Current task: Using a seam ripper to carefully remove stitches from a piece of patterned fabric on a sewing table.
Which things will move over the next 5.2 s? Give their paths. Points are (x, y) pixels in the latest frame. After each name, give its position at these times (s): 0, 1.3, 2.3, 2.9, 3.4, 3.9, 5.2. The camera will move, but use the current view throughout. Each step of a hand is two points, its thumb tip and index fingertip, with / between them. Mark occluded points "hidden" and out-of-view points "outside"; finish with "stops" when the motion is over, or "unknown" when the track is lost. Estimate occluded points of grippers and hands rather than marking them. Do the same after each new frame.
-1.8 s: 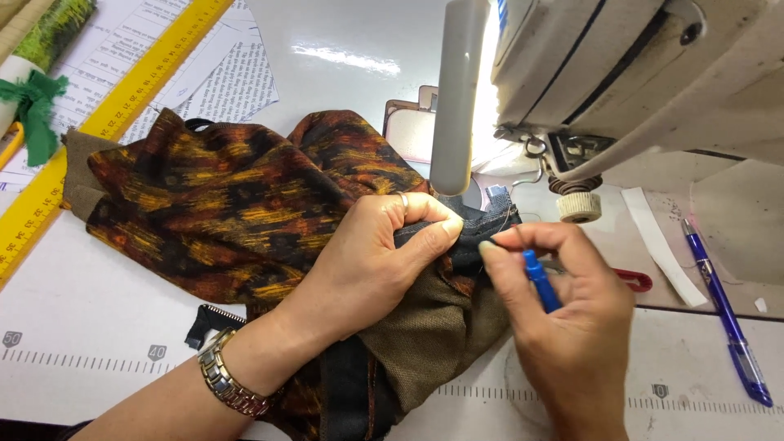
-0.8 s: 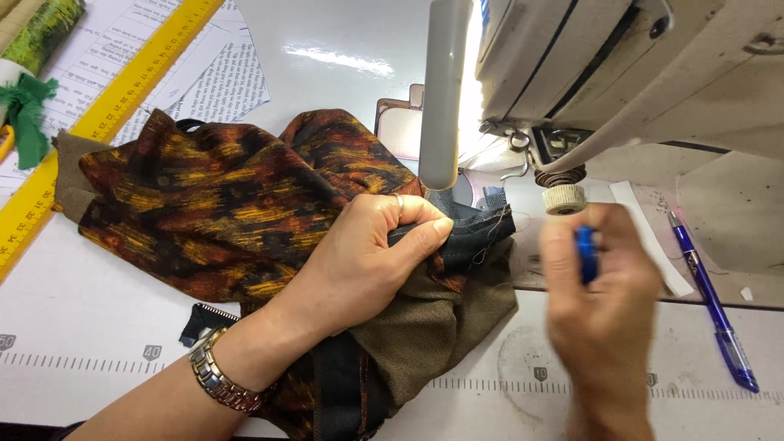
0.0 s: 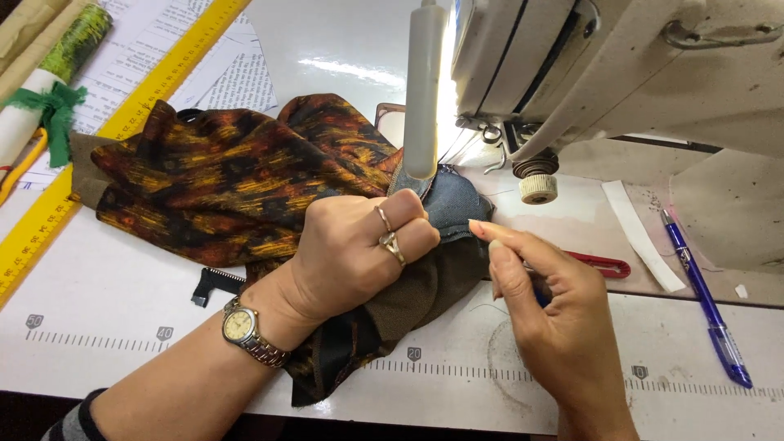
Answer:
blue seam ripper: (537, 288) (508, 288) hidden (498, 289) (527, 292) (500, 288) (514, 258)
left hand: (416, 207)/(415, 241) (413, 207)/(401, 241) (416, 204)/(402, 241) (423, 210)/(402, 239) (425, 209)/(403, 239) (427, 214)/(404, 240) (432, 219)/(409, 254)
right hand: (499, 250)/(471, 227) (467, 243)/(472, 243) (490, 239)/(494, 243) (458, 254)/(462, 245) (480, 256)/(478, 234) (458, 258)/(459, 234) (456, 252)/(456, 242)

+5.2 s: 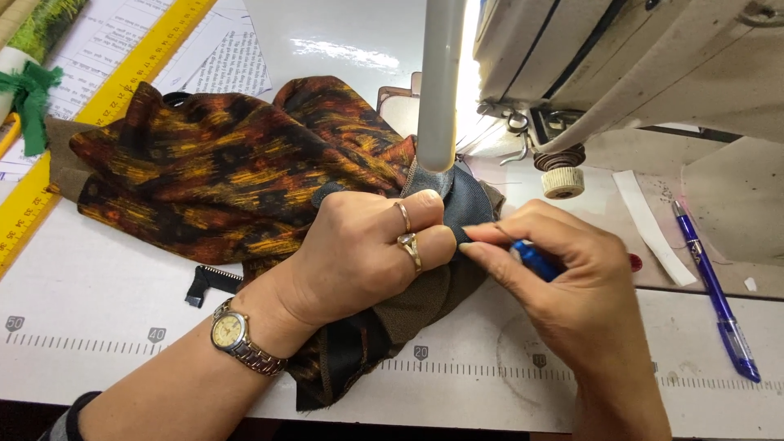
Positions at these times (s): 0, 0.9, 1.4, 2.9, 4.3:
orange and black patterned garment: (282, 196) (311, 171) (398, 145) (278, 195) (280, 195)
blue seam ripper: (530, 256) (584, 261) (635, 260) (533, 283) (507, 282)
left hand: (443, 215)/(419, 252) (486, 195)/(468, 233) (573, 200)/(577, 220) (449, 205)/(458, 228) (447, 204)/(452, 230)
right hand: (468, 249)/(468, 239) (526, 254)/(542, 214) (594, 238)/(583, 222) (491, 244)/(480, 207) (473, 242)/(475, 209)

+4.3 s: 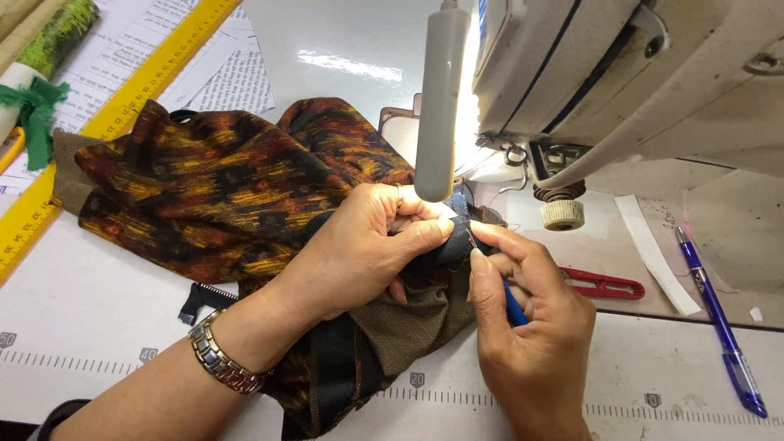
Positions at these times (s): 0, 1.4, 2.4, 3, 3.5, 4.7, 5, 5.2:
blue seam ripper: (512, 305) (522, 310) hidden (508, 301) (528, 284) (523, 304) stops
left hand: (453, 226)/(457, 251) (458, 228)/(464, 256) (471, 237)/(481, 255) (470, 240)/(472, 259) (457, 234)/(453, 255) (460, 239)/(454, 245) (447, 233)/(451, 239) (443, 234)/(454, 239)
right hand: (478, 264)/(481, 231) (489, 262)/(480, 234) (494, 258)/(483, 227) (500, 239)/(481, 218) (543, 244)/(503, 250) (483, 257)/(469, 230) (481, 252)/(461, 226) (481, 252)/(462, 226)

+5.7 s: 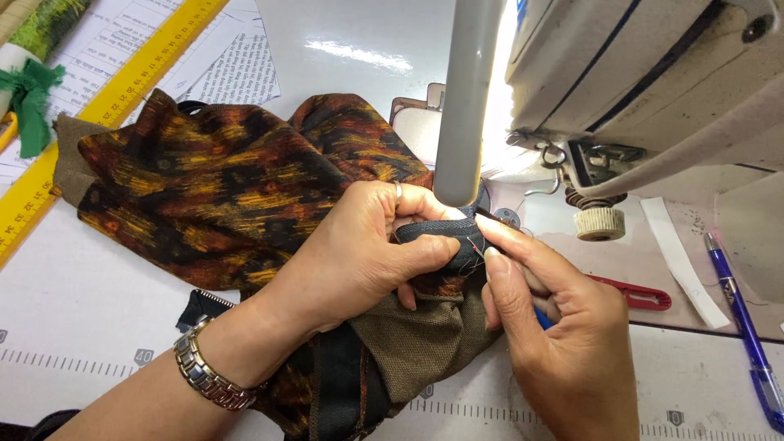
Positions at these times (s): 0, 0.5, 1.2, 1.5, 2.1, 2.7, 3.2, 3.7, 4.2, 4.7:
blue seam ripper: (539, 315) (540, 315) (546, 314) (544, 312) (547, 309) (536, 302) (524, 311) (534, 309) (549, 303) (540, 298)

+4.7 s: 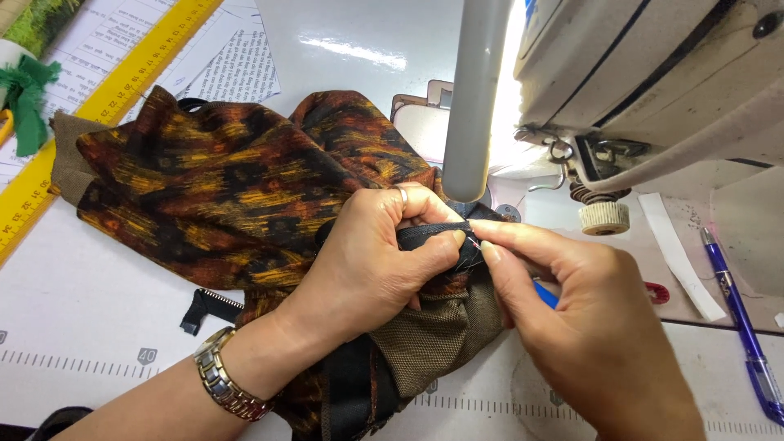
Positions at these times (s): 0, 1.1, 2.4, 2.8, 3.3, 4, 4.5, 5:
blue seam ripper: (543, 293) (521, 309) (510, 308) (510, 306) (519, 313) (518, 313) (518, 313) (525, 315)
left hand: (459, 239)/(467, 245) (456, 220)/(459, 245) (454, 219)/(460, 244) (458, 225)/(456, 255) (457, 224)/(456, 253) (458, 223)/(456, 257) (458, 224)/(455, 256) (460, 224)/(459, 251)

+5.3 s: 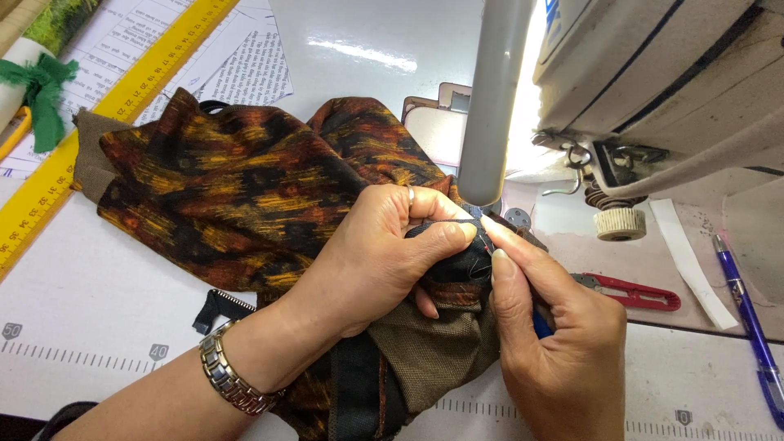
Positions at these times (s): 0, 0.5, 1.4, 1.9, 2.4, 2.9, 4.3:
blue seam ripper: (538, 321) (536, 320) (539, 322) (542, 323) (542, 322) (539, 320) (571, 333)
left hand: (472, 230)/(474, 255) (474, 229)/(475, 254) (472, 228)/(473, 261) (473, 227)/(472, 261) (473, 227)/(472, 258) (474, 228)/(468, 262) (486, 244)/(494, 263)
right hand: (502, 267)/(491, 226) (504, 265)/(493, 227) (504, 266)/(492, 226) (504, 267)/(495, 226) (504, 267)/(493, 227) (503, 267)/(494, 228) (528, 274)/(509, 242)

